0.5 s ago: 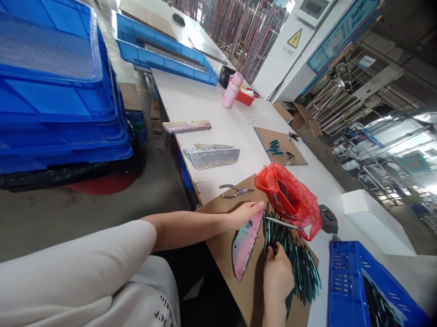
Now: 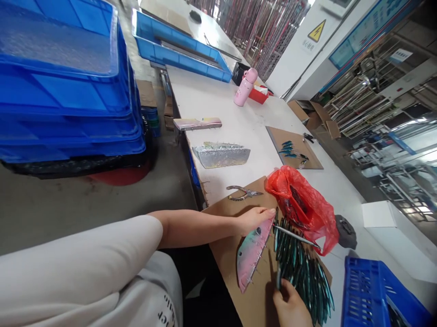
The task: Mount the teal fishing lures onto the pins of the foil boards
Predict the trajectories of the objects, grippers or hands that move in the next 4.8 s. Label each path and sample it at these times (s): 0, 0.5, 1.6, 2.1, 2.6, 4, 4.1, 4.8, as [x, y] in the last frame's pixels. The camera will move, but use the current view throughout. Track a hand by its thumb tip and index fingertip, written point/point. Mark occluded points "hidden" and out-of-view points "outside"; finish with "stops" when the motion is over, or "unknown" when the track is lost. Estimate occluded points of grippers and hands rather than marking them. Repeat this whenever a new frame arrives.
teal and silver fishing lure: [279, 277] [292, 254] [292, 254] [288, 250] [288, 250] [298, 256] stops
right hand: [276, 286]/[276, 280] [283, 248]/[284, 245] [283, 248]/[284, 244] [282, 247]/[282, 242] [281, 247]/[282, 242] [282, 248]/[286, 245] stops

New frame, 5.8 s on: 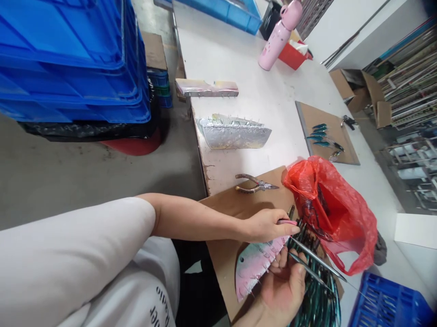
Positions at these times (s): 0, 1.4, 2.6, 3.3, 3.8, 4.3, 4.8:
left hand: [299, 231]/[290, 231] [298, 226]/[288, 230] [295, 218]/[283, 226] [297, 219]/[285, 227] [297, 219]/[285, 228] [297, 219]/[285, 227] [298, 223]/[288, 227]

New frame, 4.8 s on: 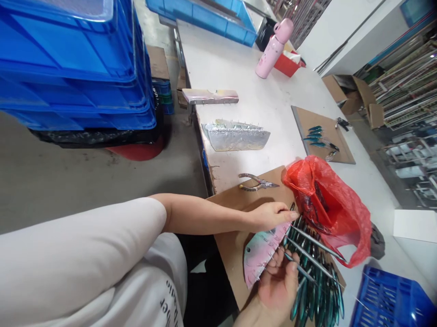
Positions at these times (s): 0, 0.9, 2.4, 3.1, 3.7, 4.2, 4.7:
teal and silver fishing lure: [300, 268] [298, 265] [308, 274] stops
teal and silver fishing lure: hidden hidden hidden hidden [308, 316] [300, 292] [297, 284]
right hand: [291, 261]/[294, 256] [291, 264]/[295, 256] [290, 259]/[295, 254] [296, 283]/[301, 281] [297, 322]/[299, 314] [286, 276]/[287, 269] [286, 273]/[286, 268]

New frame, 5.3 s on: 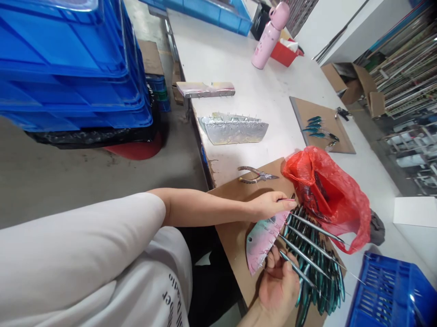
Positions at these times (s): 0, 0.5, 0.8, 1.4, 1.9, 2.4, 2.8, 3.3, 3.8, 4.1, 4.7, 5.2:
teal and silver fishing lure: hidden hidden hidden hidden hidden hidden hidden hidden outside [296, 281] [292, 276] [292, 276]
right hand: [287, 261]/[287, 255] [286, 264]/[286, 255] [287, 262]/[287, 252] [291, 261]/[287, 255] [289, 258]/[287, 249] [285, 258]/[288, 249] [283, 251]/[286, 249] [303, 305]/[313, 303] [308, 312]/[307, 300] [286, 273]/[290, 269] [284, 271]/[284, 266] [284, 271]/[285, 265]

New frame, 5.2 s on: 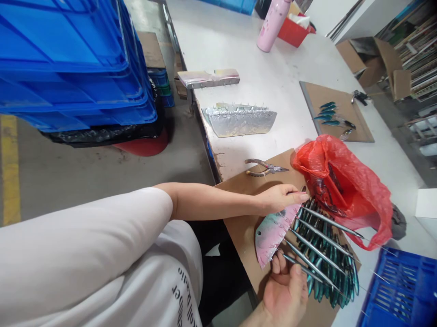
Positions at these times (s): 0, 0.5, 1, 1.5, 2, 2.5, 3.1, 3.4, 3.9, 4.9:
teal and silver fishing lure: [333, 223] [333, 222] [331, 222] [326, 215] [326, 210] stops
teal and silver fishing lure: [326, 239] [326, 239] [326, 238] [323, 232] [323, 226] stops
teal and silver fishing lure: [319, 253] [319, 252] [318, 253] [316, 246] [317, 241] stops
teal and silver fishing lure: [312, 266] [312, 266] [312, 265] [310, 259] [313, 256] [314, 257] [314, 258] [314, 258] [308, 254] [311, 255]
teal and silver fishing lure: [303, 270] [303, 269] [304, 270] [299, 259] [298, 256] [298, 256] [298, 257] [297, 257] [306, 267] [301, 260]
left hand: [310, 197]/[302, 202] [310, 197]/[301, 201] [310, 197]/[300, 202] [306, 196]/[298, 199] [303, 191]/[297, 195] stops
right hand: [295, 265]/[295, 259] [294, 264]/[294, 259] [294, 264]/[294, 259] [294, 257]/[293, 252] [294, 257]/[295, 249] [294, 256]/[294, 248] [294, 258]/[296, 250] [294, 257]/[295, 249] [294, 260]/[297, 255] [296, 260]/[294, 252]

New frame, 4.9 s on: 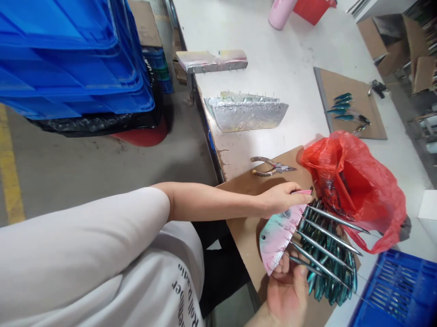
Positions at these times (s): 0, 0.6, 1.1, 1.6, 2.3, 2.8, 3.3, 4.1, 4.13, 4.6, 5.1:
teal and silver fishing lure: [306, 265] [303, 261] [304, 262] [305, 262] [305, 263] [304, 263] [312, 273] [306, 273] [307, 274] [309, 279] [310, 280]
right hand: [301, 265]/[299, 256] [299, 260]/[300, 254] [300, 263]/[301, 254] [300, 262]/[302, 254] [299, 264]/[299, 253] [301, 263]/[300, 253] [298, 265]/[299, 256] [294, 272]/[295, 258] [295, 275]/[296, 259] [317, 284]/[317, 280] outside/[318, 319]

